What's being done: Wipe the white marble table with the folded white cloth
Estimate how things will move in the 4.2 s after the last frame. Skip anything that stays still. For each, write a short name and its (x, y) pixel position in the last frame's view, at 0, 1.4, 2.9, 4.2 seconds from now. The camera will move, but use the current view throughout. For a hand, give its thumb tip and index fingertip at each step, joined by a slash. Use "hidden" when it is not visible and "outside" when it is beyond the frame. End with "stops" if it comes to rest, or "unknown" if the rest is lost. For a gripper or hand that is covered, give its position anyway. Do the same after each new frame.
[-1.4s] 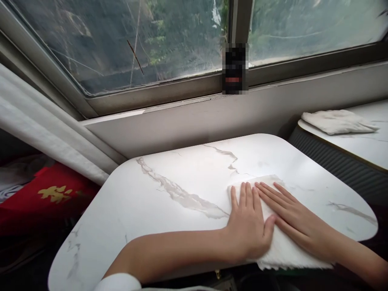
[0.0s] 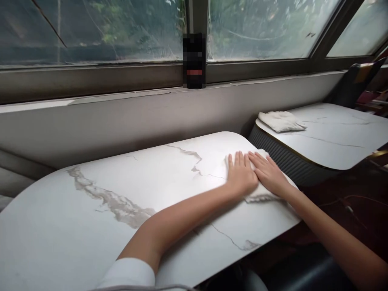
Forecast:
folded white cloth: (253, 176) (202, 156) (164, 163) (130, 182)
left hand: (254, 169)/(246, 154) (200, 151)/(197, 141) (158, 155)/(160, 146) (125, 169)/(130, 160)
right hand: (256, 166)/(246, 155) (203, 149)/(198, 141) (161, 157)/(161, 146) (123, 175)/(127, 160)

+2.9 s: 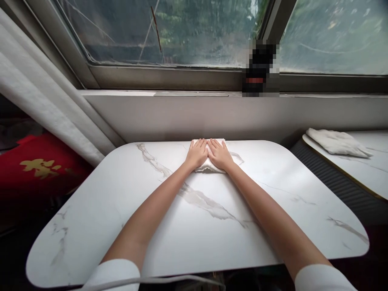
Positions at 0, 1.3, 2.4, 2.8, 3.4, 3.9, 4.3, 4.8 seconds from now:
folded white cloth: (208, 156) (181, 165) (158, 155) (135, 189) (107, 190) (135, 159) (124, 221) (152, 172)
left hand: (206, 148)/(206, 141) (179, 153)/(182, 147) (153, 144)/(158, 139) (127, 177)/(137, 166) (108, 173)/(113, 163) (133, 148)/(138, 142) (117, 207)/(126, 185) (150, 161)/(154, 152)
right hand: (208, 150)/(207, 141) (179, 158)/(181, 146) (153, 149)/(159, 138) (125, 185)/(135, 165) (97, 183)/(110, 163) (128, 153)/(137, 142) (111, 218)/(120, 188) (149, 165)/(153, 152)

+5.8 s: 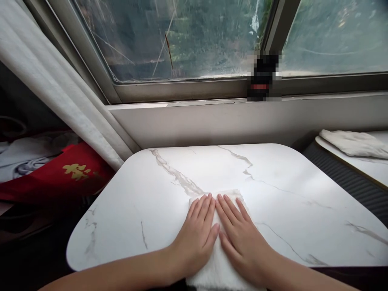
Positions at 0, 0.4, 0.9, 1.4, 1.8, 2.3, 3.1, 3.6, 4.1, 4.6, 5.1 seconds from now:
folded white cloth: (218, 238) (217, 161) (239, 183) (267, 199) (252, 157) (328, 220) (288, 159) (319, 226) (251, 160) (259, 196) (229, 211)
left hand: (217, 226)/(219, 200) (213, 154)/(211, 147) (237, 174)/(233, 162) (263, 182)/(259, 170) (250, 149)/(248, 142) (335, 211)/(315, 187) (288, 152)/(279, 144) (328, 217)/(313, 193) (251, 153)/(246, 145) (260, 187)/(255, 171) (228, 198)/(227, 182)
right hand: (219, 231)/(213, 202) (214, 155)/(213, 146) (238, 176)/(233, 163) (264, 186)/(257, 171) (252, 152)/(248, 144) (330, 213)/(319, 191) (288, 153)/(278, 145) (324, 222)/(320, 197) (252, 153)/(247, 146) (261, 188)/(254, 171) (230, 203)/(224, 183)

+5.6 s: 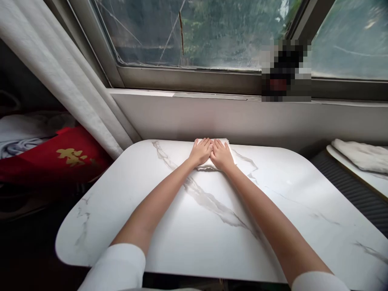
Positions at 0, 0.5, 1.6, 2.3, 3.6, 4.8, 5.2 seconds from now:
folded white cloth: (212, 155) (194, 231) (177, 166) (153, 186) (138, 170) (197, 174) (212, 160)
left hand: (211, 145)/(211, 140) (196, 208)/(203, 189) (178, 156)/(182, 147) (153, 171)/(161, 160) (140, 158)/(146, 151) (195, 162)/(197, 154) (211, 151)/(211, 144)
right hand: (212, 151)/(212, 141) (191, 226)/(196, 193) (178, 160)/(180, 148) (150, 179)/(157, 160) (138, 160)/(145, 149) (197, 163)/(197, 153) (214, 153)/(212, 144)

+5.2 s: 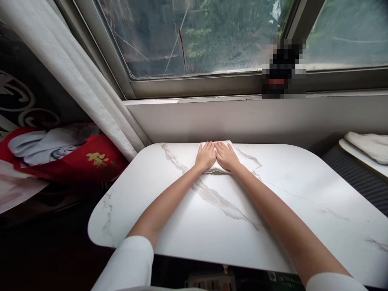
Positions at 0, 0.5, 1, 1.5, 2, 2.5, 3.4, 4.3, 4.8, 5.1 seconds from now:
folded white cloth: (216, 158) (248, 235) (244, 159) (272, 192) (291, 193) (286, 157) (324, 239) (261, 175) (240, 226) (219, 162)
left hand: (214, 150)/(214, 143) (248, 226)/(246, 199) (241, 151)/(240, 144) (271, 181)/(263, 166) (289, 182)/(286, 168) (287, 150)/(281, 142) (330, 229)/(321, 203) (263, 168)/(261, 157) (240, 206)/(246, 189) (219, 150)/(221, 145)
right hand: (217, 152)/(215, 144) (247, 230)/(242, 201) (244, 153)/(240, 144) (272, 183)/(263, 167) (288, 183)/(283, 168) (288, 151)/(280, 143) (329, 229)/(320, 200) (265, 169)/(262, 157) (238, 215)/(236, 190) (219, 156)/(220, 146)

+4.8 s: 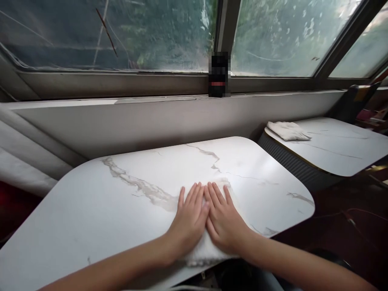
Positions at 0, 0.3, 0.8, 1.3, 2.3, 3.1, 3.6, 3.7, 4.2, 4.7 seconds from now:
folded white cloth: (207, 225) (181, 165) (178, 174) (162, 225) (129, 224) (114, 169) (58, 244) (29, 283) (95, 192) (133, 191)
left hand: (205, 204)/(208, 186) (178, 152)/(180, 147) (174, 163)/(176, 155) (157, 210)/(161, 189) (125, 205)/(133, 187) (109, 161)/(115, 152) (43, 233)/(64, 205) (22, 266)/(46, 230) (92, 178)/(100, 168) (125, 180)/(126, 169)
right hand: (204, 214)/(199, 189) (180, 158)/(179, 148) (177, 167)/(176, 155) (156, 217)/(158, 190) (121, 216)/(128, 189) (108, 161)/(115, 150) (35, 244)/(60, 206) (6, 286)/(36, 234) (90, 180)/(96, 166) (128, 182)/(125, 169)

